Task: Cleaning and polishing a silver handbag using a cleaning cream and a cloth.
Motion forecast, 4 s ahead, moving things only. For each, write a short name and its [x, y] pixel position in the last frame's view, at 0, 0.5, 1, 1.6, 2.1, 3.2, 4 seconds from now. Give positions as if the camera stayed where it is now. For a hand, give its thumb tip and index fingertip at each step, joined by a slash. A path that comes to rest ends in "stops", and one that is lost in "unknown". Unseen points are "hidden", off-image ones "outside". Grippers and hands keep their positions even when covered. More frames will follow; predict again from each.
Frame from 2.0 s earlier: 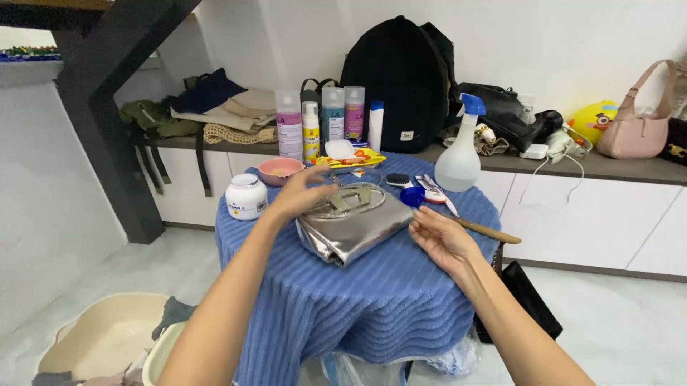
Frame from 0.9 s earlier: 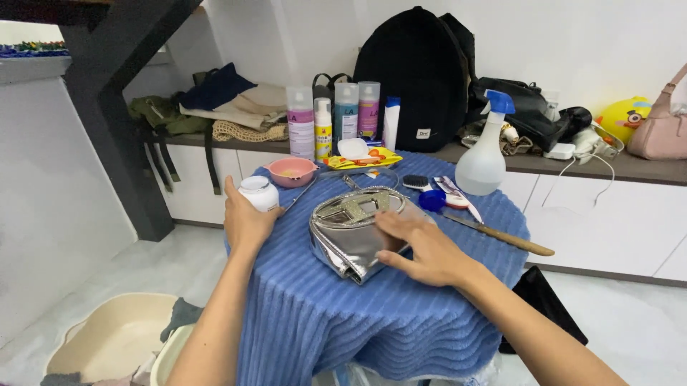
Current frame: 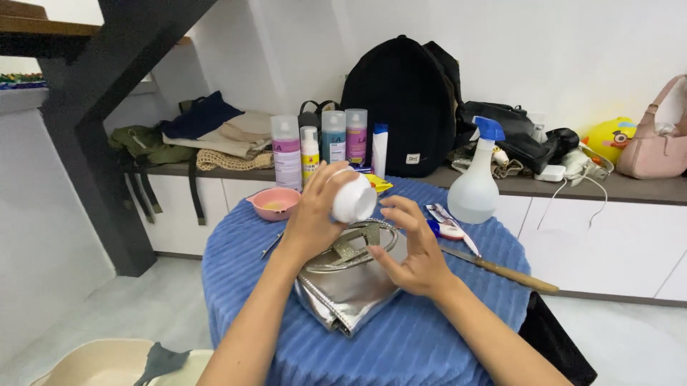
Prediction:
white cream jar: [351, 198] [355, 204] [358, 212] [353, 206] [331, 193] [244, 227] [242, 234]
left hand: [350, 218]/[357, 175] [351, 224]/[364, 183] [360, 235]/[368, 187] [359, 234]/[357, 182] [340, 219]/[324, 165] [266, 243]/[221, 213] [338, 238]/[345, 222]
right hand: [370, 247]/[381, 212] [361, 265]/[365, 207] [349, 280]/[338, 229] [386, 225]/[412, 187] [393, 219]/[405, 213] [411, 209]/[408, 211] [409, 208]/[411, 212]

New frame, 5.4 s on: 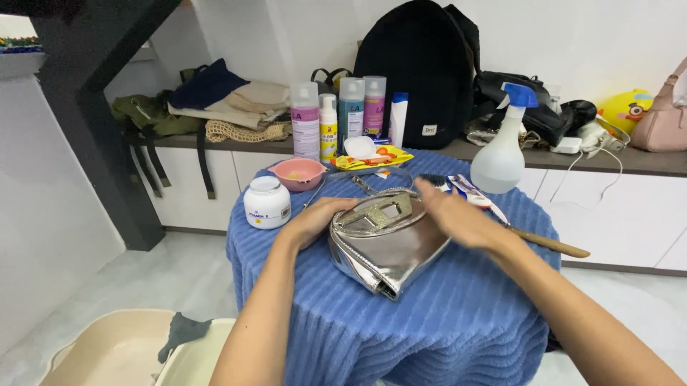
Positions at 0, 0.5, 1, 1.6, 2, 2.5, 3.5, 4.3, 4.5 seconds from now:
left hand: [360, 204]/[369, 201] [362, 203]/[370, 202] [358, 205]/[366, 203] [357, 206]/[366, 204] [359, 206]/[368, 202] [357, 204]/[365, 207] [349, 184]/[367, 205] [286, 173]/[250, 159] [299, 197]/[234, 179]
right hand: [425, 202]/[412, 191] [402, 255]/[389, 209] [422, 207]/[396, 209] [391, 243]/[403, 204] [387, 238]/[401, 205] [373, 276]/[367, 224] [370, 242]/[364, 213] [437, 179]/[439, 178] [432, 189]/[443, 177]

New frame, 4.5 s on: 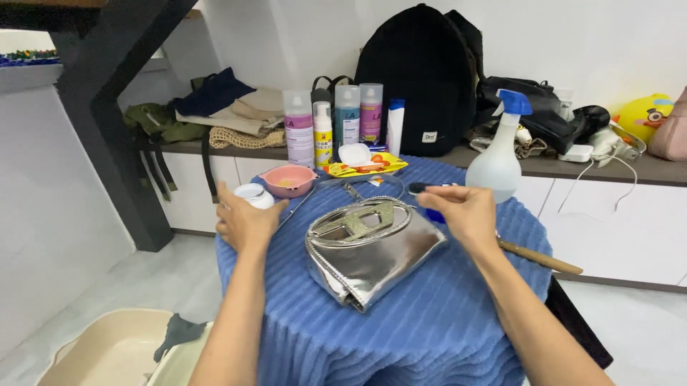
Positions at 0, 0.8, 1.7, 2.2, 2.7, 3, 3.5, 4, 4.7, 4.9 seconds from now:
white cream jar: [253, 200] [320, 181] [308, 185] [311, 189] [312, 188] [309, 187] [247, 182] [246, 211] stops
left hand: [285, 203]/[221, 185] [331, 197]/[318, 159] [327, 202]/[312, 161] [329, 201]/[313, 163] [332, 201]/[314, 163] [328, 201]/[309, 162] [278, 191]/[226, 168] [277, 197]/[224, 174] [303, 200]/[307, 197] [307, 203]/[310, 200]
right hand: [415, 198]/[427, 186] [365, 227]/[370, 217] [320, 241]/[319, 192] [318, 237]/[311, 184] [318, 233]/[316, 184] [328, 212]/[343, 167] [375, 192]/[381, 183] [379, 192]/[382, 182] [377, 189]/[381, 182] [358, 197]/[368, 184]

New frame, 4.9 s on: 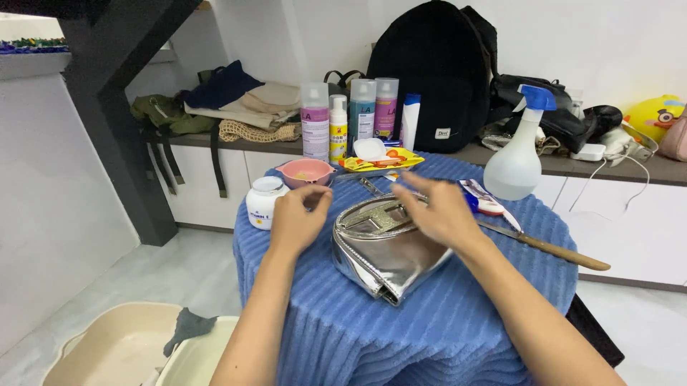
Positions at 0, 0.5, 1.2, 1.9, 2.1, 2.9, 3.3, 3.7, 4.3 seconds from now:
left hand: [330, 196]/[332, 193] [331, 205]/[336, 212] [330, 207]/[334, 214] [331, 210]/[335, 216] [331, 210]/[335, 218] [332, 218]/[339, 223] stops
right hand: [388, 188]/[395, 176] [359, 225]/[377, 199] [351, 288]/[334, 232] [369, 267]/[364, 222] [339, 300]/[336, 236] [405, 234]/[417, 207] [407, 251]/[417, 216] [375, 270]/[371, 223] [359, 279]/[352, 233]

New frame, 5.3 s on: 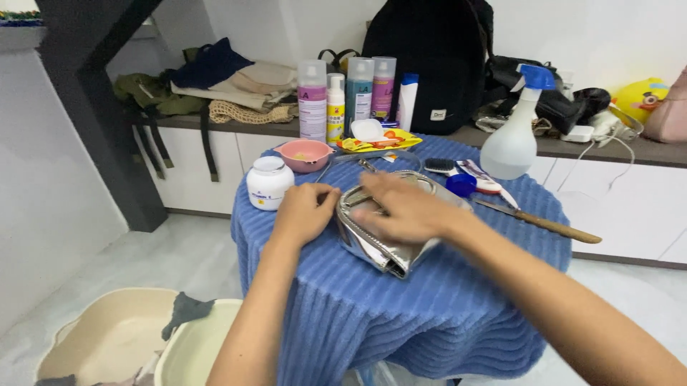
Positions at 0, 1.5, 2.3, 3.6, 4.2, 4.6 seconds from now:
white cream jar: [269, 183] [264, 177] [305, 164] [337, 169] stops
left hand: [336, 192]/[341, 200] [290, 167]/[222, 154] [324, 184]/[286, 140] [349, 185]/[337, 150] [349, 186]/[348, 156] [347, 185]/[343, 154]
right hand: [353, 217]/[363, 183] [421, 224]/[410, 196] [353, 227]/[363, 193] [355, 228]/[362, 179] [352, 229]/[362, 186] [365, 224]/[358, 179]

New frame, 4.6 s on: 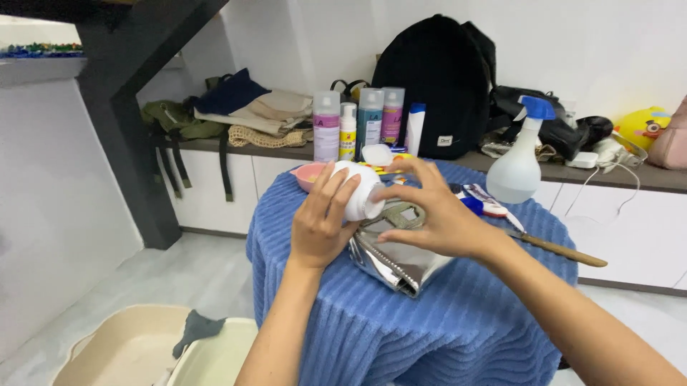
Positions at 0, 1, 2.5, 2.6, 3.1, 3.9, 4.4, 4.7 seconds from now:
white cream jar: [357, 192] [337, 184] [297, 201] [297, 207] stops
left hand: [362, 206]/[360, 177] [349, 201]/[320, 165] [325, 207]/[271, 178] [330, 187]/[294, 162] [366, 207]/[372, 211] [343, 194]/[364, 207] stops
right hand: [379, 242]/[373, 200] [442, 205]/[440, 197] [437, 252]/[424, 228] [441, 234]/[437, 214] [422, 221]/[432, 201] [384, 266]/[373, 227] [360, 298]/[348, 240] [421, 251]/[413, 222]

